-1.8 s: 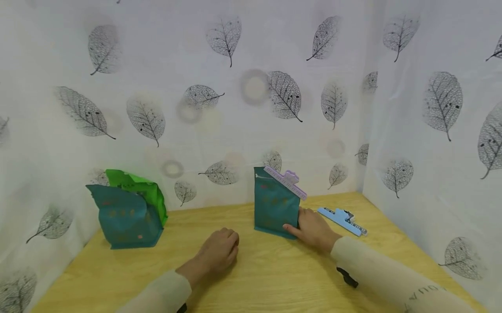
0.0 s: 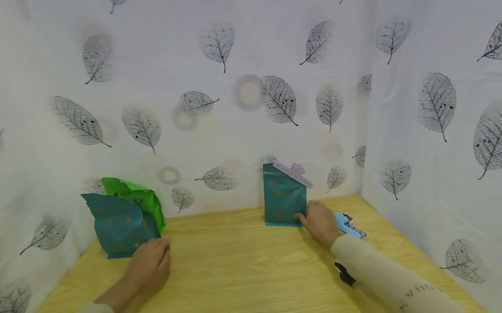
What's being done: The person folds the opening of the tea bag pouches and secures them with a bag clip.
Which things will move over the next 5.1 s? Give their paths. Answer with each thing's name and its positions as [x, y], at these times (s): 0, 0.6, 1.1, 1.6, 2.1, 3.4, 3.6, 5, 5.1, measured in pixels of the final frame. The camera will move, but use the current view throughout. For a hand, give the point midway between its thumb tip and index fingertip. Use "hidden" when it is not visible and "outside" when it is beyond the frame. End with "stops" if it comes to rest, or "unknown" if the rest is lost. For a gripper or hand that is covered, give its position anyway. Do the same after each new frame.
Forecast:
teal tea pouch with purple clip: [285, 196] [285, 195] [284, 193] [281, 189] stops
teal tea pouch: [123, 226] [123, 226] [124, 225] [125, 225] [125, 224] [144, 229] [149, 228] [197, 222] [201, 221]
left hand: [167, 251] [141, 251] [126, 243] [112, 235] [111, 232] [115, 237] [123, 237] [176, 226] [179, 227]
right hand: [302, 217] [293, 221] [288, 219] [283, 216] [281, 215] [280, 212] [278, 213] [263, 219] [262, 221]

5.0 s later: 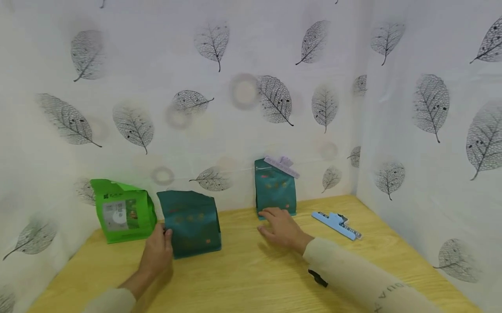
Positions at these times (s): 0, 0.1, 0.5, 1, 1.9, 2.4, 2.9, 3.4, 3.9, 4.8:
teal tea pouch: [191, 223] [195, 223] [208, 223] [221, 223] [238, 231] [245, 236] stops
left hand: [169, 229] [172, 229] [186, 228] [198, 228] [216, 237] [222, 243] [223, 243] [222, 243] [222, 239] [237, 186]
right hand: [259, 220] [257, 222] [254, 223] [250, 220] [261, 227] [263, 237] [263, 237] [260, 235] [262, 234] [262, 201]

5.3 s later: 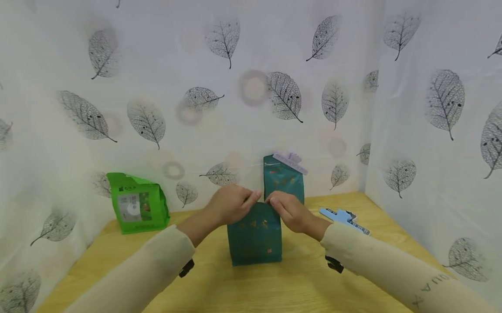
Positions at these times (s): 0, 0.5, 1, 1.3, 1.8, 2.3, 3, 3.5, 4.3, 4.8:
left hand: [254, 203] [258, 204] [258, 206] [256, 206] [256, 210] [255, 208] [248, 203] stops
right hand: [268, 203] [266, 206] [262, 211] [265, 213] [263, 214] [263, 214] [264, 215] [251, 206] stops

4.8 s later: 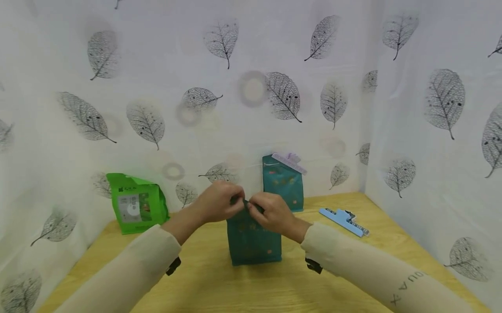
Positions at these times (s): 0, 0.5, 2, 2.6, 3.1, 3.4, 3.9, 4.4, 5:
left hand: [242, 202] [242, 201] [246, 206] [245, 209] [247, 209] [248, 208] [250, 210] stops
right hand: [248, 207] [249, 206] [249, 208] [252, 211] [255, 211] [254, 210] [256, 211] stops

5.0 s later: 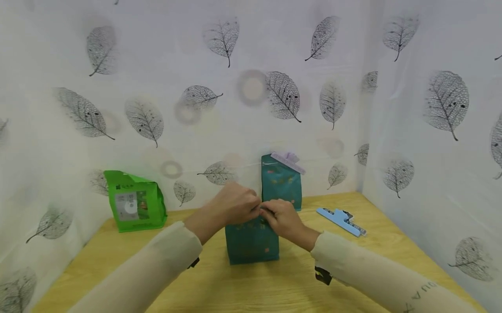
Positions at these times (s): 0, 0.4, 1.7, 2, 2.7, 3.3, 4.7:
left hand: [252, 209] [252, 207] [258, 210] [257, 211] [259, 217] [249, 206] [248, 206]
right hand: [257, 212] [260, 212] [264, 213] [265, 213] [266, 219] [270, 218] [339, 218]

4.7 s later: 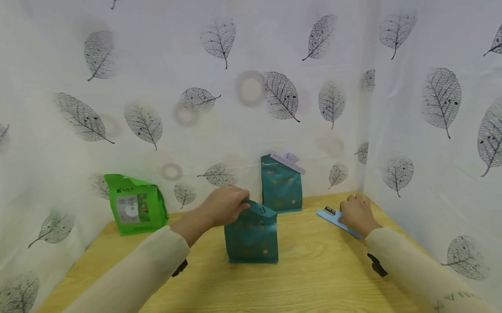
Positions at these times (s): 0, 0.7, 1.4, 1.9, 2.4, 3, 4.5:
light blue bag clip: [340, 223] [327, 222] [296, 205] [279, 207] [270, 207] [260, 206] [260, 204]
left hand: [248, 207] [247, 207] [245, 207] [245, 208] [244, 208] [245, 208] [234, 206]
right hand: [339, 218] [324, 217] [295, 200] [282, 204] [273, 203] [259, 202] [272, 218]

